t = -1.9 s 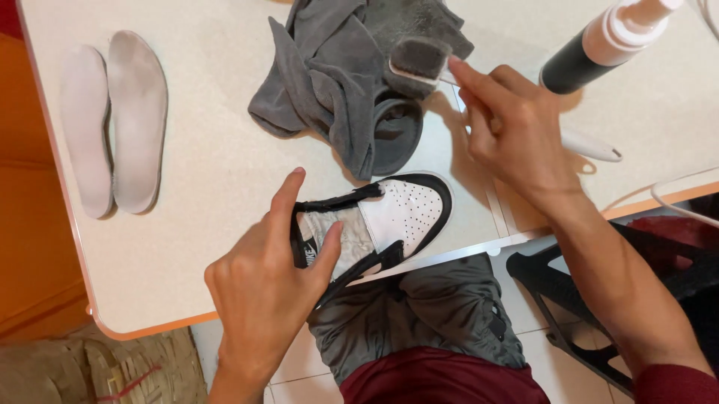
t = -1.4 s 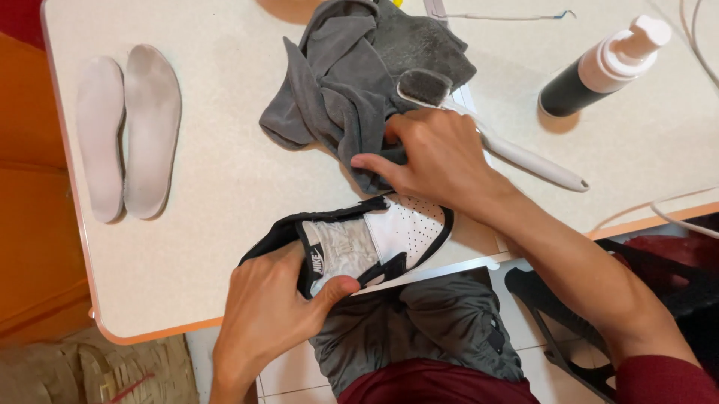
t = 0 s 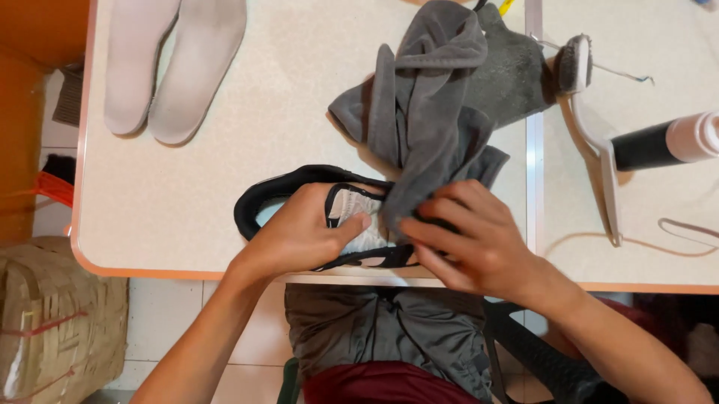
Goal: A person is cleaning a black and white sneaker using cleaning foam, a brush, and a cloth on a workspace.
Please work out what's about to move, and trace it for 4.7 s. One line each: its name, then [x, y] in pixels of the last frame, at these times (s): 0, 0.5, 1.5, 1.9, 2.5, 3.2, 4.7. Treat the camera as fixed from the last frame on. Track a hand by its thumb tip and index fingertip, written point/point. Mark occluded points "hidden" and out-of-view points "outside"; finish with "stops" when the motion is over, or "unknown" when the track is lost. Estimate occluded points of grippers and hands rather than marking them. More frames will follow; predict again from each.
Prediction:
black and white sneaker: [346, 217] [348, 214] [359, 224] [357, 222] [365, 219] [360, 224] [369, 231]
gray cloth: [433, 107] [435, 110] [449, 97] [444, 102] [438, 106] [428, 117] [457, 114]
left hand: [364, 214]/[388, 196] [364, 214]/[386, 201] [386, 266]/[395, 202] [389, 263]/[400, 209] [394, 253]/[412, 202] [374, 236]/[406, 200] [394, 274]/[413, 206]
right hand: [415, 225]/[408, 217] [428, 223]/[409, 221] [470, 191]/[464, 198] [443, 204]/[425, 206] [425, 201]/[416, 191] [425, 199]/[423, 190] [530, 154]/[528, 150]

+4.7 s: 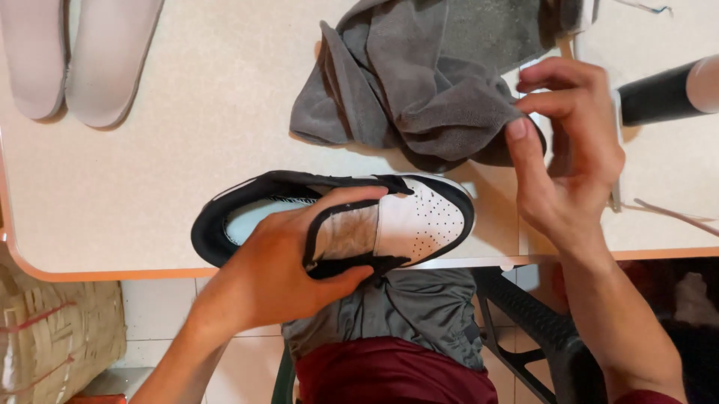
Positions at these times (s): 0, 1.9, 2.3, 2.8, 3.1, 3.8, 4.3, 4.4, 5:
black and white sneaker: [334, 224] [323, 239] [341, 238] [342, 239] [342, 237] [343, 241] [344, 228] [343, 229] [354, 233]
gray cloth: [421, 79] [384, 72] stops
white-handled gray brush: [601, 84] [601, 84] [601, 84] [601, 84] [601, 84] [601, 84] [601, 84] [601, 84] [625, 102]
black and white foam pump bottle: [676, 92] [698, 88] [677, 156] [449, 257] [449, 258] [480, 260] outside outside outside
left hand: [366, 272]/[383, 191] [363, 280]/[364, 203] [375, 286]/[390, 200] [375, 282]/[389, 197] [376, 283]/[390, 196] [373, 286]/[390, 198] [376, 269]/[382, 183] [378, 266]/[377, 182] [393, 274]/[392, 191]
right hand: [518, 122]/[515, 116] [684, 52]/outside [628, 149]/outside [415, 304]/[405, 253] [413, 298]/[405, 253] [452, 297]/[463, 222] outside outside [627, 119]/[624, 88]

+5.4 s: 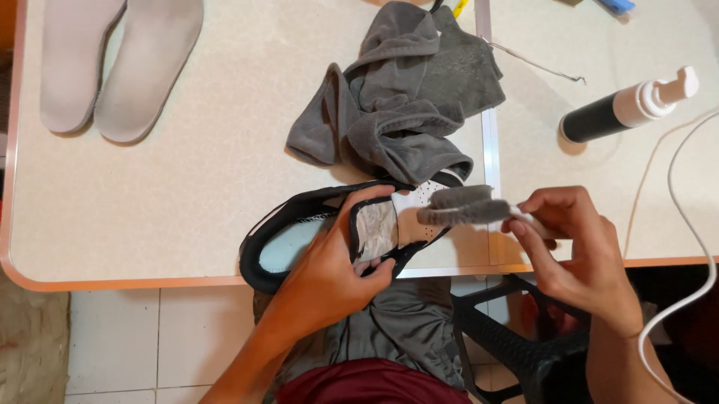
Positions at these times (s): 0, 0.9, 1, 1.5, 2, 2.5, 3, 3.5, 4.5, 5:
black and white sneaker: [356, 230] [360, 229] [361, 230] [363, 229] [358, 232] [357, 234] [348, 242] [344, 244] [348, 237] [345, 236]
white-handled gray brush: [539, 224] [561, 199] [557, 205] [555, 192] [542, 183] [550, 168] [505, 166] [487, 158] [472, 151] [515, 122]
left hand: [389, 262]/[393, 193] [391, 261]/[395, 191] [391, 262]/[394, 190] [389, 252]/[394, 191] [377, 251]/[386, 191] [374, 248]/[374, 191] [367, 254]/[350, 198] [363, 255]/[346, 200] [367, 248]/[350, 197] [362, 247]/[343, 196]
right hand: [513, 227]/[527, 205] [558, 216]/[485, 191] [545, 218]/[473, 201] [543, 208]/[463, 199] [530, 194]/[458, 192] [548, 180]/[471, 180] [507, 168]/[434, 181] [486, 159]/[421, 178] [472, 145]/[427, 161] [470, 158]/[454, 140]

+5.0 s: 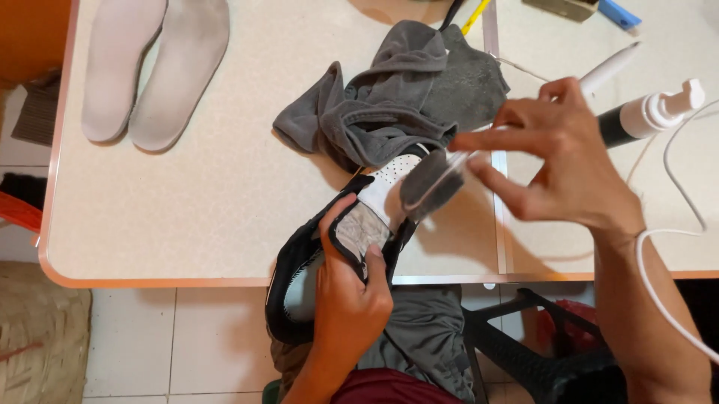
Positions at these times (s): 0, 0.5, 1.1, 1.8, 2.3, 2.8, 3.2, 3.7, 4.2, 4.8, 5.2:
white-handled gray brush: [517, 129] [485, 131] [466, 121] [474, 122] [466, 152] [469, 133] [458, 152] [474, 133] [513, 113] [458, 158] [457, 154]
right hand: [474, 163]/[459, 146] [422, 204]/[413, 170] [419, 180]/[414, 165] [408, 183]/[408, 169] [426, 184]/[418, 167] [424, 177]/[422, 161] [424, 180]/[418, 167] [423, 178]/[420, 163] [458, 127]/[457, 124] [422, 184]/[416, 171] [421, 183]/[417, 169]

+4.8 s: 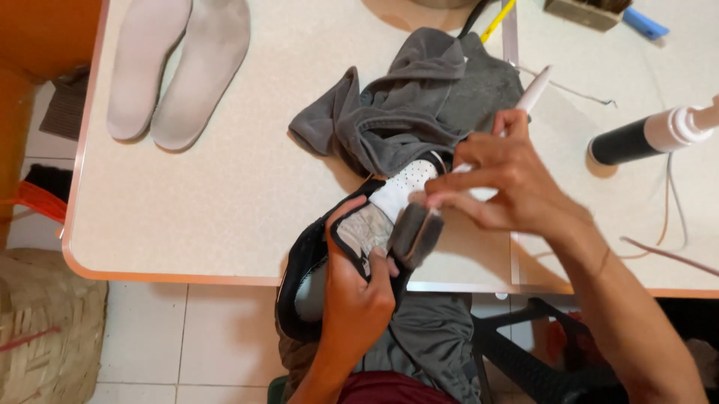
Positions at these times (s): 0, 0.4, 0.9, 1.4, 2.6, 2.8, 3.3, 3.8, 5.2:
white-handled gray brush: [472, 166] [471, 163] [476, 147] [479, 149] [481, 139] [479, 149] [525, 125] [476, 149] [559, 97]
right hand: [435, 192]/[429, 177] [433, 191]/[430, 176] [430, 179]/[428, 169] [430, 192]/[429, 182] [436, 173]/[438, 165] [434, 176]/[438, 170] [478, 142]/[478, 139] [438, 180]/[438, 168] [543, 97]/[531, 65]

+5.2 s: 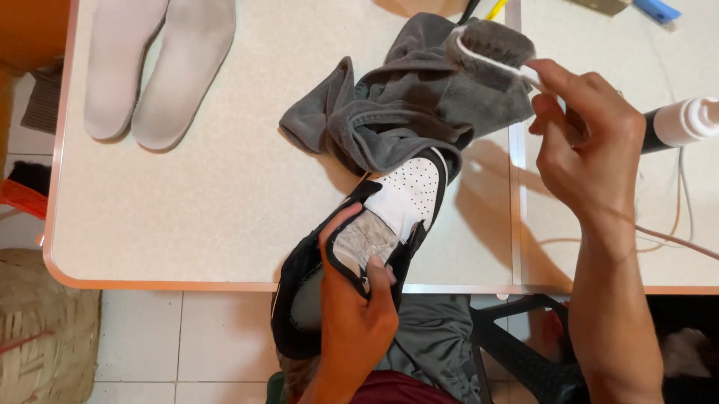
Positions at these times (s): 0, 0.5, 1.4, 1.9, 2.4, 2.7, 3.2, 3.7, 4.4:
white-handled gray brush: [567, 95] [564, 107] [521, 145] [494, 141] [490, 159] [484, 141] [483, 139] [470, 161] [486, 122]
right hand: [550, 95]/[538, 61] [562, 104]/[573, 60] [452, 155]/[499, 195] [432, 160]/[478, 190] [444, 145]/[485, 176] [428, 158]/[479, 185] [433, 140]/[486, 166] [423, 154]/[469, 181] [426, 139]/[472, 168]

